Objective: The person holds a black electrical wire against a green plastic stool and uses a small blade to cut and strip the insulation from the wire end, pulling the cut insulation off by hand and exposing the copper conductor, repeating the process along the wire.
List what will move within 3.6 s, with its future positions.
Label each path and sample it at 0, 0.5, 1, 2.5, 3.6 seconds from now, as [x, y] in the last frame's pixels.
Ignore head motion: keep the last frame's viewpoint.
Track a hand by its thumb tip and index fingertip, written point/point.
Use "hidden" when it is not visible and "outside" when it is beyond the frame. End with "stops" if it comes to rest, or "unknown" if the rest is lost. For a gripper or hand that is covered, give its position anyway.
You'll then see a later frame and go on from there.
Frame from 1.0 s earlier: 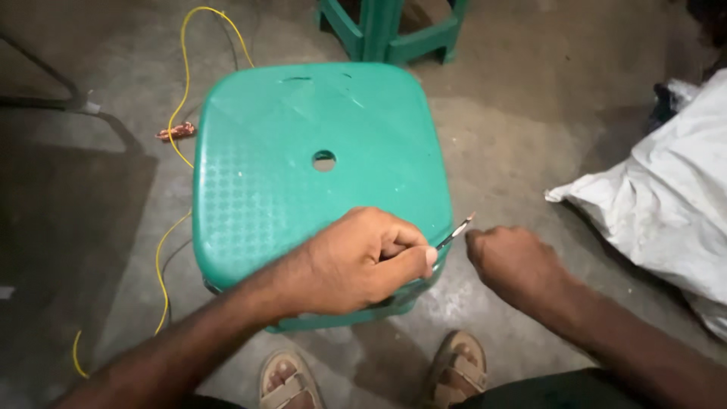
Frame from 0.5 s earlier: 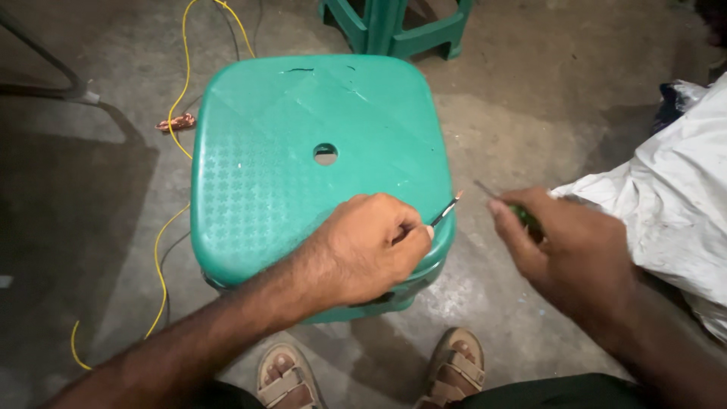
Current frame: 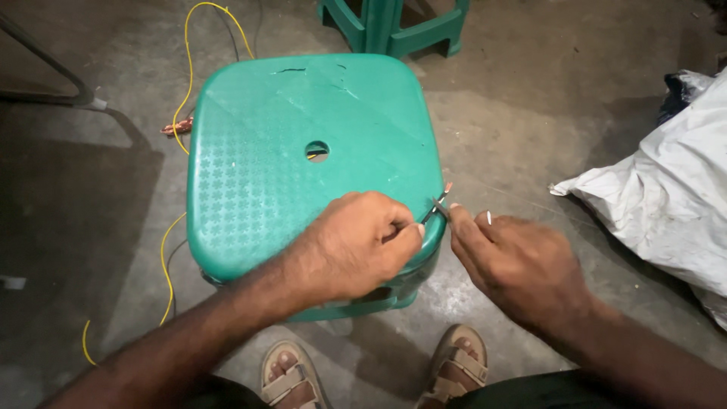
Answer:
black electrical wire: [433, 209] [431, 220] [425, 214] [436, 227] [437, 231]
small blade with green handle: [448, 214] [446, 218] [499, 206] [448, 222] [448, 218]
left hand: [412, 235]/[382, 251] [416, 254]/[380, 261] [412, 242]/[385, 266] [423, 261]/[393, 275] [423, 271]/[387, 278]
right hand: [459, 241]/[457, 212] [476, 253]/[459, 215] [482, 208]/[488, 201] [464, 252]/[459, 219] [480, 250]/[463, 211]

